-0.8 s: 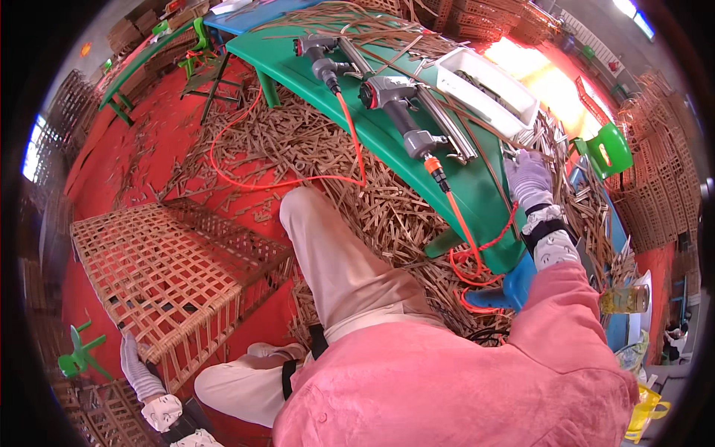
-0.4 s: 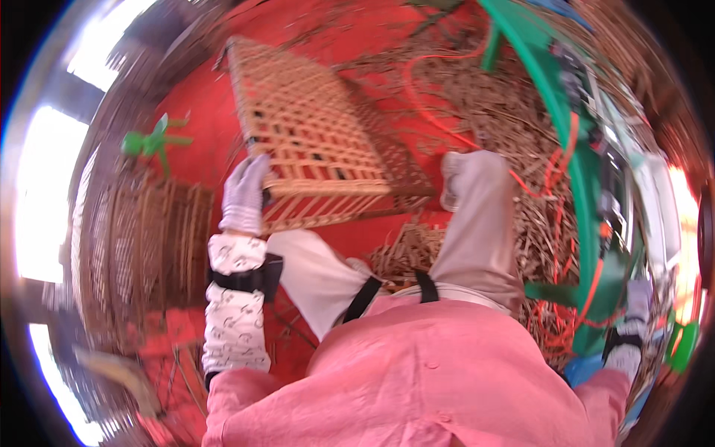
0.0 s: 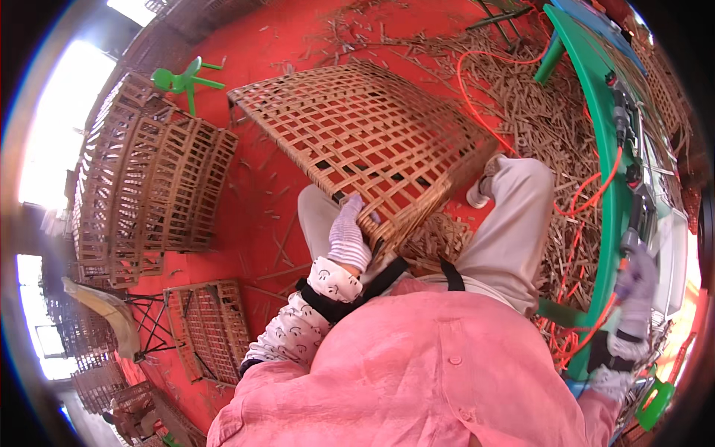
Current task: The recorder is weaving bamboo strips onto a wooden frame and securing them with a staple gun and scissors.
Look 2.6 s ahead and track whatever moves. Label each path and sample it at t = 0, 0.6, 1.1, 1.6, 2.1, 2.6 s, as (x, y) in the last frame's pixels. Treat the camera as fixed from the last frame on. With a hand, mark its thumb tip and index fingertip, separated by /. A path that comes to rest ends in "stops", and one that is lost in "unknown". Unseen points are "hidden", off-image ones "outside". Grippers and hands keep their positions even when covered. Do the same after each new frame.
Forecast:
woven bamboo basket frame: (363, 143) (395, 138) (389, 143) (397, 146) (402, 144) (382, 140)
metal scissors: (645, 246) (454, 203) (462, 214) (474, 221) (468, 224) (479, 222)
left hand: (357, 197)/(362, 198) (432, 225)/(443, 234) (425, 231)/(427, 199) (436, 248)/(436, 206) (434, 248)/(433, 218) (382, 205)/(385, 176)
right hand: (642, 244)/(635, 255) (447, 250)/(460, 220) (448, 257)/(456, 235) (450, 251)/(463, 225) (448, 256)/(468, 241) (459, 253)/(467, 229)

